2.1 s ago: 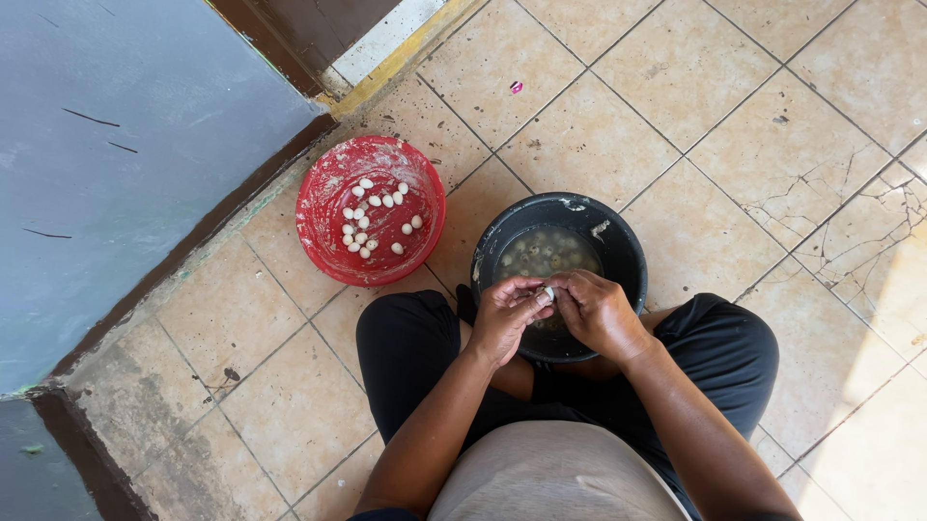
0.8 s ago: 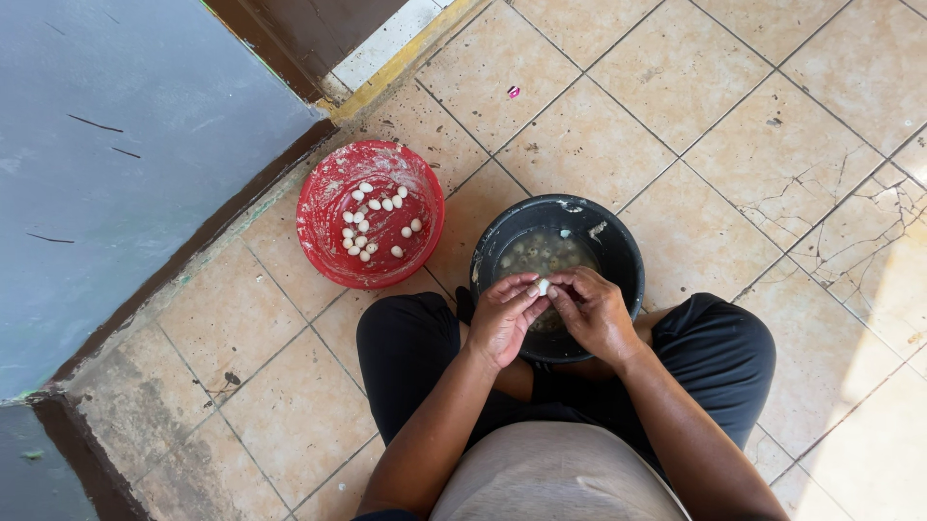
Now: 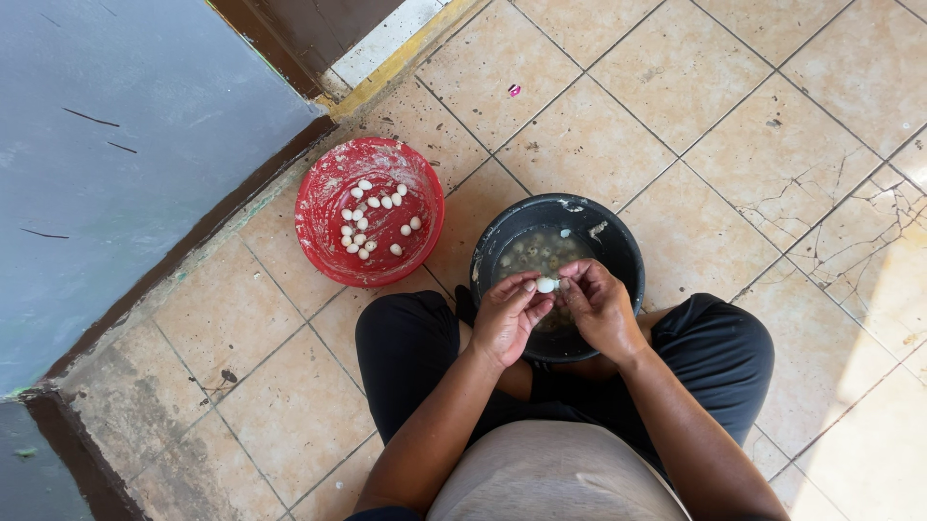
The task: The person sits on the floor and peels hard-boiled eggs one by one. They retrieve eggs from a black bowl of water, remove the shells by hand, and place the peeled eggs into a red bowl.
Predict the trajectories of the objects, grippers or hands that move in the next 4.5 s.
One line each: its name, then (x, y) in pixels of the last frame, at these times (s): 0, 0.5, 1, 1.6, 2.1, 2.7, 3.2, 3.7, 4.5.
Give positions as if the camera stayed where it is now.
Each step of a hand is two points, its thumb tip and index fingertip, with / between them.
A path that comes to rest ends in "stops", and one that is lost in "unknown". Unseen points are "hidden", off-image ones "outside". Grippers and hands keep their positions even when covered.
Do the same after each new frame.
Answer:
small quail egg: (545, 285) (541, 290) (546, 293) (542, 297) (540, 291) (383, 233) (402, 222) stops
left hand: (531, 284)/(539, 275) (553, 301)/(548, 275) (550, 303)/(549, 277) (547, 306)/(548, 279) (531, 292)/(547, 278) (375, 232)/(378, 229) (503, 287)/(509, 276) (552, 287)/(548, 266) (552, 290)/(556, 274)
right hand: (563, 283)/(559, 275) (572, 283)/(566, 271) (558, 289)/(557, 283) (549, 297)/(548, 286) (575, 282)/(569, 276) (574, 286)/(564, 276) (543, 310)/(536, 296) (559, 282)/(555, 276) (570, 286)/(568, 278)

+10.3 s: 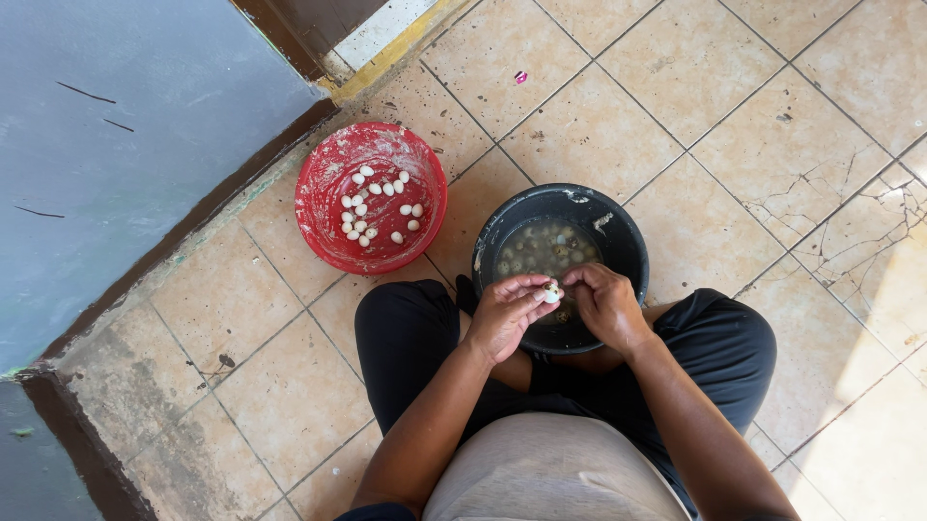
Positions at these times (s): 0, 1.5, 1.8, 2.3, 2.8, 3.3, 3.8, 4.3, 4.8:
small quail egg: (552, 292) (548, 291) (542, 288) (544, 286) (547, 301) (544, 301) (417, 230) (361, 197) (361, 197)
left hand: (541, 293)/(548, 281) (542, 290)/(555, 279) (537, 286)/(544, 279) (547, 294)/(549, 272) (548, 304)/(548, 290) (534, 298)/(551, 285) (402, 216)/(402, 209) (520, 268)/(518, 250) (539, 276)/(538, 254)
right hand: (576, 283)/(567, 279) (583, 274)/(576, 268) (561, 295)/(560, 277) (571, 274)/(572, 267) (548, 295)/(543, 286) (560, 291)/(557, 286) (577, 289)/(571, 276) (537, 280)/(532, 261) (547, 270)/(540, 262)

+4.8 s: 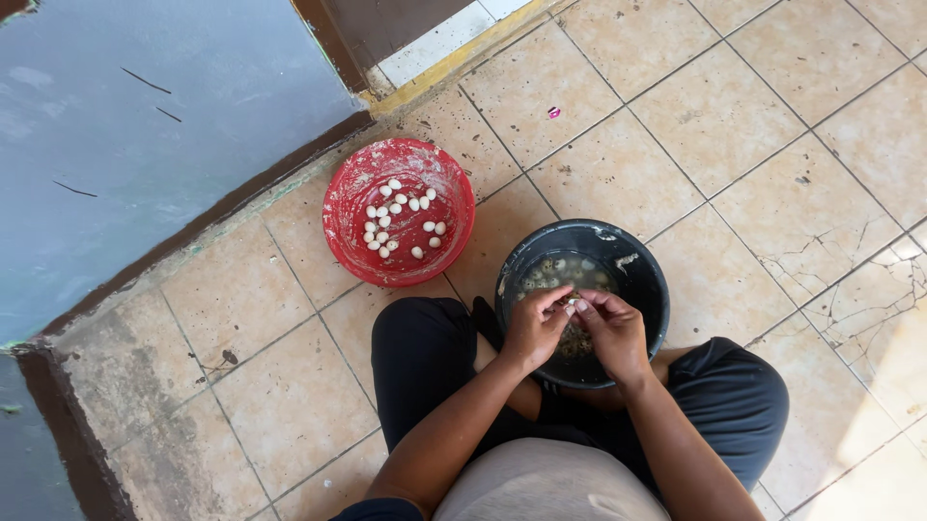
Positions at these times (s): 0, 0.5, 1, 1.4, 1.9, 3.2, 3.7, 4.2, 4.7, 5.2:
left hand: (573, 309)/(573, 287) (576, 321)/(579, 300) (573, 320)/(584, 298) (582, 322)/(584, 301) (590, 327)/(588, 314) (583, 324)/(572, 312) (569, 319)/(570, 308) (578, 326)/(578, 315) (580, 325)/(580, 314) (571, 320)/(575, 313)
right hand: (581, 303)/(574, 295) (588, 317)/(591, 303) (597, 313)/(596, 310) (603, 313)/(601, 308) (601, 320)/(599, 311) (594, 312)/(591, 304) (604, 311)/(595, 299) (590, 315)/(583, 308) (593, 317)/(586, 310) (593, 318)/(594, 310)

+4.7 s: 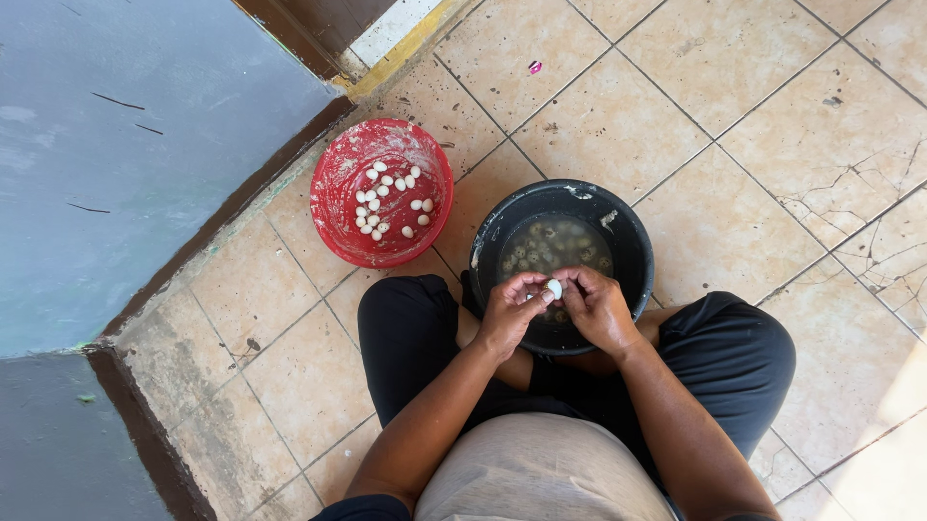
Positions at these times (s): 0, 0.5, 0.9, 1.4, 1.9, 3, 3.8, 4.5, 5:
small quail egg: (553, 289) (550, 290) (545, 283) (550, 291) (544, 288) (554, 291) (473, 239) (436, 191) (436, 191)
left hand: (551, 293)/(554, 281) (545, 288)/(552, 280) (534, 282)/(543, 272) (537, 285)/(550, 278) (550, 296)/(549, 272) (533, 301)/(533, 275) (447, 234)/(440, 218) (555, 272)/(565, 246) (533, 276)/(532, 265)
right hand: (561, 285)/(555, 278) (560, 285)/(559, 278) (580, 277)/(571, 269) (563, 287)/(554, 282) (560, 285)/(561, 278) (541, 284)/(541, 275) (570, 274)/(573, 258) (565, 304)/(567, 288) (545, 283)/(535, 273)

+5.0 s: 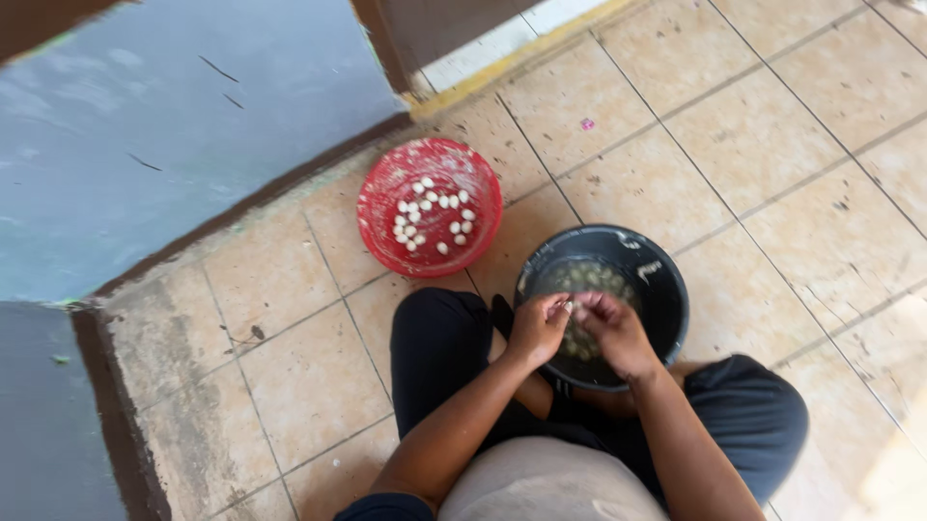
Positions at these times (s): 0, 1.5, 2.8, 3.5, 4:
small quail egg: (568, 305) (594, 311) (596, 323) (598, 316) (603, 318)
left hand: (572, 305)/(569, 295) (587, 312)/(596, 302) (595, 322)/(603, 314) (590, 318)/(601, 303) (600, 327)/(606, 310)
right hand: (579, 313)/(570, 303) (612, 317)/(615, 307) (611, 323)/(606, 311) (631, 303)/(624, 298) (615, 312)/(612, 306)

